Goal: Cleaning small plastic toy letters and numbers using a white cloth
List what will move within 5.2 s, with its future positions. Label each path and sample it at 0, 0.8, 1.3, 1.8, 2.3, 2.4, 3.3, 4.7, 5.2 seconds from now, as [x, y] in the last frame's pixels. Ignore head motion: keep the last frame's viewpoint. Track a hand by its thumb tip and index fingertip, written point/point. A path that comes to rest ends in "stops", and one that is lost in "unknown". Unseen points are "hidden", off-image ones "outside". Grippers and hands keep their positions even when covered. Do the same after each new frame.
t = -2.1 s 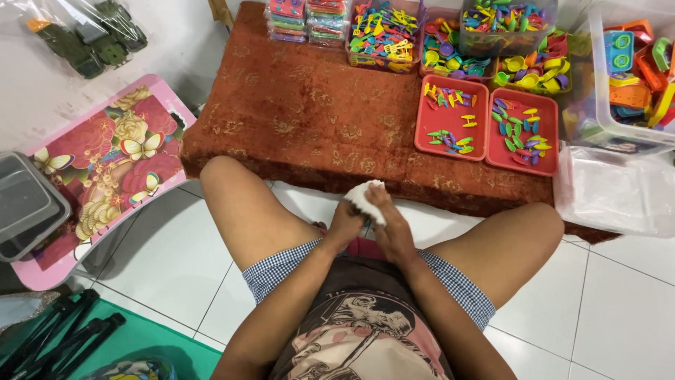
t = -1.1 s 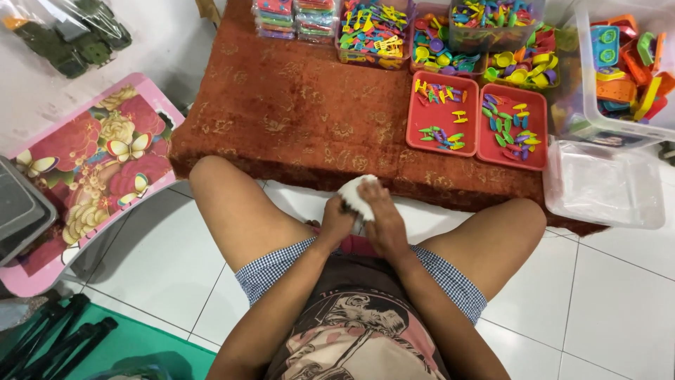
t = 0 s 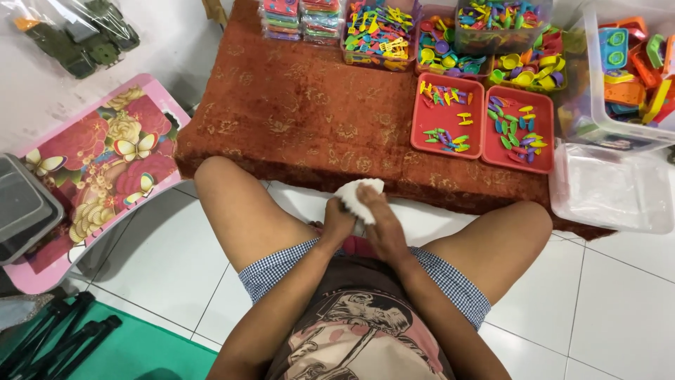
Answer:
white and lilac cloth: [358, 197] [376, 187] [384, 200] [394, 205] [399, 209] [404, 209] [391, 210] [387, 218] [384, 220]
blue toy stove: [353, 197] [358, 192] [366, 196] [365, 202] [362, 191] [364, 190] [379, 191] stops
left hand: [361, 207]/[363, 201] [367, 201]/[366, 190] [363, 188]/[367, 175] [374, 197]/[378, 208] [341, 174]/[371, 168] [340, 173]/[375, 167] [370, 201]/[387, 171] [363, 200]/[385, 171] [364, 202]/[383, 168]
right hand: [367, 216]/[356, 192] [383, 190]/[374, 182] [380, 196]/[383, 199] [379, 194]/[392, 195] [399, 201]/[403, 198] [403, 202]/[407, 203] [386, 198]/[382, 196] [370, 211]/[371, 201] [367, 213]/[368, 211]

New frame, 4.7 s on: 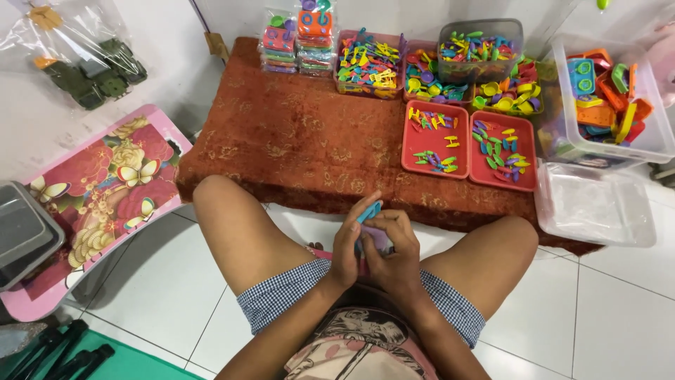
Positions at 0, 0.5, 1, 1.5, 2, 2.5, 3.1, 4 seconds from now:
blue toy stove: [368, 215] [369, 215] [366, 216] [366, 227] [367, 227] [366, 232] [361, 229] [361, 225]
right hand: [363, 233]/[363, 223] [360, 235]/[360, 233] [360, 238]/[355, 237] [374, 230]/[376, 223] [374, 235]/[363, 223] [383, 229]/[374, 217] [373, 236]/[375, 227] [375, 235]/[372, 232]

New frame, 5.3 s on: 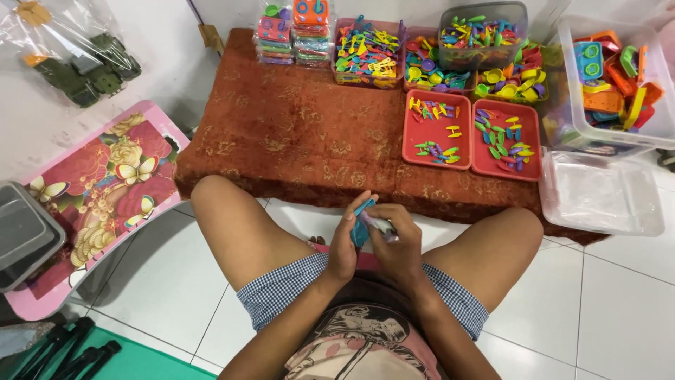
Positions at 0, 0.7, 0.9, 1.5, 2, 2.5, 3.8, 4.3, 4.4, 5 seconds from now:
white and lilac cloth: [380, 226] [381, 232] [383, 224] [384, 229] [391, 216] [399, 215] [382, 225] [369, 239] [372, 237] [377, 232]
right hand: [371, 220]/[368, 216] [376, 223]/[368, 219] [376, 221]/[373, 217] [372, 222]/[376, 212] [377, 214]/[383, 208] [389, 211]/[391, 206] [383, 222]/[370, 219] [370, 249]/[358, 234] [373, 244]/[361, 229] [367, 238]/[360, 222]

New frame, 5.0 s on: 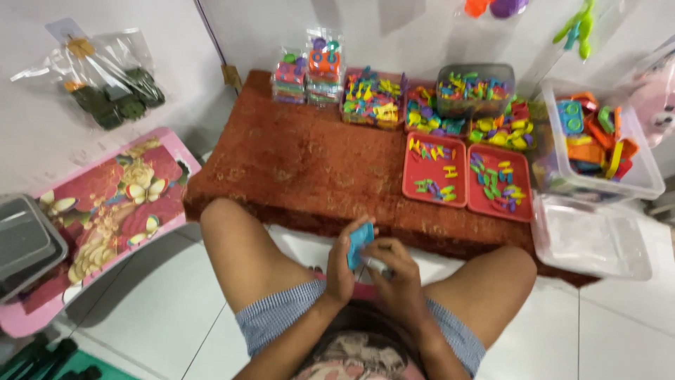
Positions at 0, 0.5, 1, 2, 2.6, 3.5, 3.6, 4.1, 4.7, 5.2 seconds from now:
white and lilac cloth: [377, 265] [365, 278] [368, 270] [371, 275] [376, 258] [378, 264] [382, 259] [375, 263] [373, 268] [378, 262]
blue toy stove: [360, 245] [362, 246] [361, 242] [363, 245] [360, 252] [365, 251] [367, 254] [367, 253] [368, 250] [368, 260]
left hand: [346, 240]/[366, 219] [349, 243]/[367, 220] [351, 251]/[368, 222] [351, 248]/[370, 225] [348, 248]/[367, 225] [361, 255]/[376, 230] [362, 256]/[377, 231] [356, 247]/[376, 229] stops
right hand: [367, 270]/[361, 254] [359, 278]/[352, 269] [359, 276]/[356, 267] [366, 278]/[358, 263] [376, 266]/[369, 246] [375, 267]/[370, 253] [378, 262]/[374, 251] [376, 271]/[368, 250] [364, 270]/[362, 258] [375, 264]/[371, 250]

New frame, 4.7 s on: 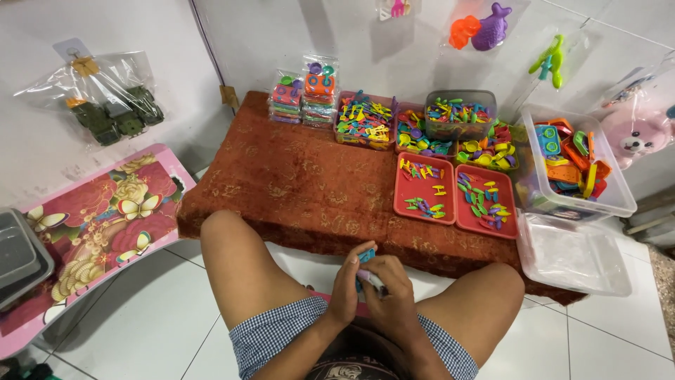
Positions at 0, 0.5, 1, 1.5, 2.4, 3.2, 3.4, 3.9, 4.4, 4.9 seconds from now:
white and lilac cloth: [370, 280] [375, 274] [375, 278] [385, 268] [389, 270] [387, 267] [376, 277] [383, 270] [382, 273] [396, 267]
blue toy stove: [365, 262] [365, 272] [366, 265] [366, 272] [366, 277] [365, 275] [365, 282] [364, 280] [362, 281] [364, 244]
left hand: [353, 260]/[374, 245] [355, 262]/[375, 247] [357, 260]/[378, 247] [358, 264]/[375, 245] [358, 264]/[379, 247] [354, 258]/[375, 245] [359, 259]/[379, 247] [355, 259]/[377, 249] [355, 260]/[376, 251] [375, 242]/[368, 221]
right hand: [362, 282]/[359, 269] [371, 275]/[368, 262] [369, 282]/[366, 265] [381, 274]/[378, 258] [381, 265]/[382, 261] [387, 264]/[381, 258] [377, 269]/[368, 263] [383, 266]/[377, 261] [375, 271]/[375, 265] [398, 254]/[405, 243]

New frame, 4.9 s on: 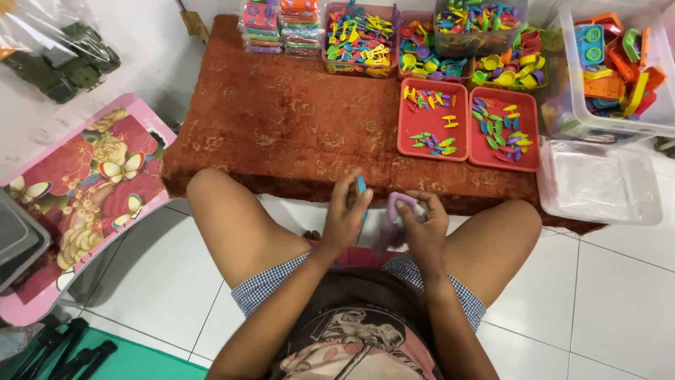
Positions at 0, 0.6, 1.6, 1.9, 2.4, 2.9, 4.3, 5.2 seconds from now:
white and lilac cloth: [395, 220] [402, 220] [379, 206] [374, 203] [378, 191] [372, 189] [364, 220] [377, 210]
blue toy stove: [361, 194] [370, 127] [361, 127] stops
small orange toy pot: hidden hidden hidden [505, 71] [502, 81] [379, 183] [366, 213] hidden
left hand: [370, 196]/[362, 171] [386, 132]/[373, 102] [376, 202]/[381, 207] [375, 216]/[378, 222] [373, 190]/[367, 207] [380, 178]/[373, 193] [369, 206]/[362, 203] [380, 213]/[378, 216]
right hand: [397, 206]/[406, 193] [418, 215]/[423, 193] [519, 72]/[520, 70] [505, 77]/[509, 71] [497, 93]/[507, 87] [374, 198]/[386, 165] [378, 225]/[379, 220] [368, 229]/[375, 215]

